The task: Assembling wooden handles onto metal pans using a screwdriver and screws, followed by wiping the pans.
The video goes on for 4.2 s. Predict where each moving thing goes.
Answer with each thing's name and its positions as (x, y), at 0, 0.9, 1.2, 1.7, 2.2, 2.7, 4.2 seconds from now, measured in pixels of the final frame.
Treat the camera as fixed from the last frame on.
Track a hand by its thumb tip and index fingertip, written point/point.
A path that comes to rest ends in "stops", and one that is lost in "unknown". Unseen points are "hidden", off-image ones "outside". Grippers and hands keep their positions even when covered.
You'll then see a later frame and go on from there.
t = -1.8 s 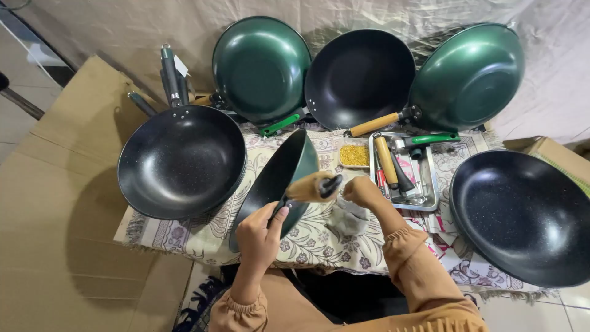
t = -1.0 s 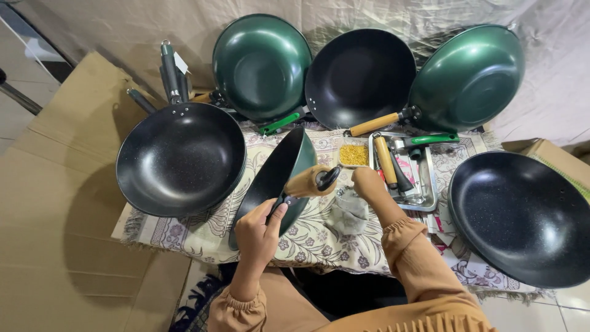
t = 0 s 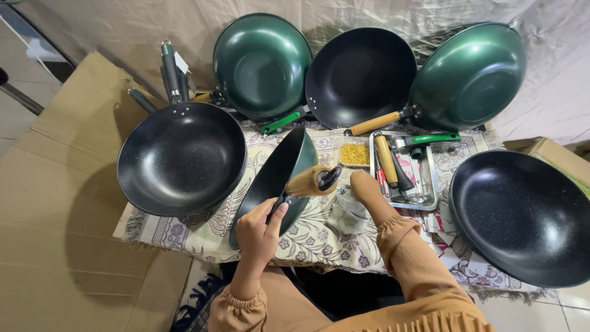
left hand: (285, 203)/(283, 203) (286, 203)/(286, 203) (287, 205)/(287, 206) (289, 206)/(292, 206) (290, 205)/(295, 206) stops
right hand: (356, 185)/(356, 184) (320, 189)/(323, 191) (298, 205)/(295, 204) (298, 207)/(294, 208) stops

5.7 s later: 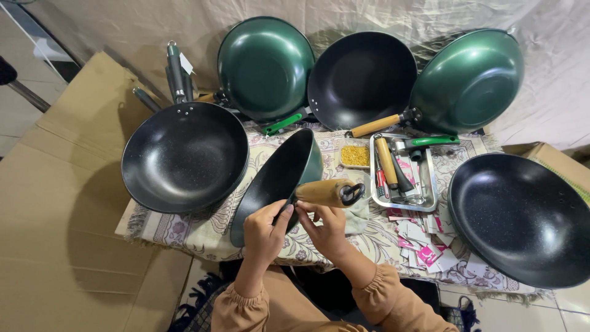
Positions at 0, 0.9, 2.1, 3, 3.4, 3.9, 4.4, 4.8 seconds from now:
green wok with black interior and wooden handle: (278, 184) (278, 184) (273, 177) (288, 195) (305, 206) (323, 226) stops
left hand: (291, 203)/(295, 203) (290, 201)/(291, 202) (279, 202)/(276, 197) (323, 221)/(321, 209) (355, 244)/(357, 225) (305, 186)/(306, 166) (280, 183)/(278, 176) (278, 183)/(277, 176)
right hand: (298, 207)/(297, 201) (316, 193)/(323, 185) (320, 154)/(321, 154) (320, 218)/(333, 185) (360, 207)/(357, 196) (362, 190)/(363, 184) (341, 181)/(339, 167) (355, 183)/(358, 168)

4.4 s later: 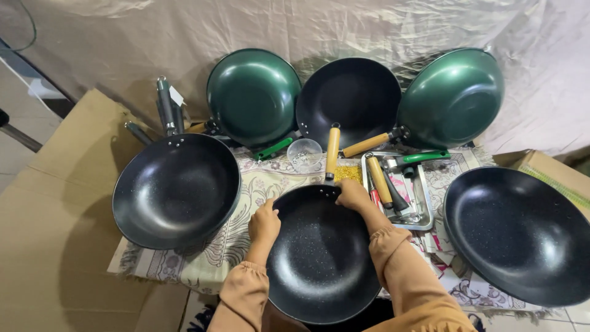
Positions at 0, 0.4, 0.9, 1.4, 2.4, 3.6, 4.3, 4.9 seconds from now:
green wok with black interior and wooden handle: (321, 253) (322, 249) (323, 245) stops
red-handled screwdriver: (375, 197) (375, 197) hidden hidden hidden hidden (360, 172) (322, 208)
left hand: (276, 210)/(274, 203) (274, 210)/(273, 203) (272, 211)/(270, 203) (278, 213)/(276, 196) (300, 220)/(280, 190) (294, 219)/(279, 190) (294, 217)/(280, 189) (299, 223)/(295, 185)
right hand: (338, 204)/(336, 190) (352, 207)/(353, 191) (364, 210)/(367, 197) (369, 193)/(370, 201) (379, 195)/(383, 200) (375, 192)/(381, 195) (360, 180)/(372, 166) (318, 214)/(326, 206)

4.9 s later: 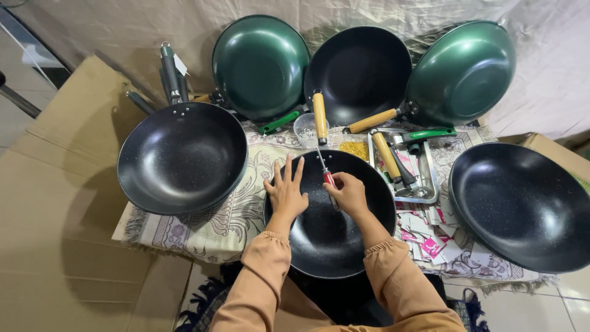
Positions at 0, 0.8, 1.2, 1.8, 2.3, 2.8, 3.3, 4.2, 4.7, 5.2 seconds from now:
left hand: (304, 195)/(301, 157) (322, 186)/(318, 191) (319, 181)/(319, 183) (323, 185)/(323, 188) (323, 186)/(324, 187) (329, 203)/(319, 179) (334, 202)/(320, 174) (330, 206)/(313, 171) stops
right hand: (323, 187)/(330, 179) (320, 193)/(328, 191) (321, 192)/(328, 191) (321, 192)/(328, 191) (321, 190)/(326, 190) stops

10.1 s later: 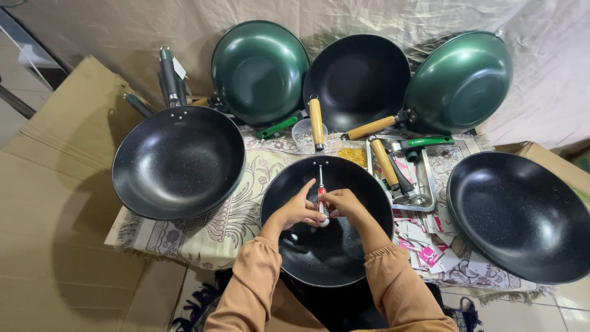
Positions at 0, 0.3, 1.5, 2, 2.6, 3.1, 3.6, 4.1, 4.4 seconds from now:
left hand: (325, 218)/(313, 180) (325, 215)/(312, 180) (326, 219)/(318, 180) (326, 217)/(320, 178) (327, 222)/(324, 179) (328, 220)/(326, 179) (327, 216)/(324, 184) (325, 211)/(314, 191) (325, 209)/(313, 190)

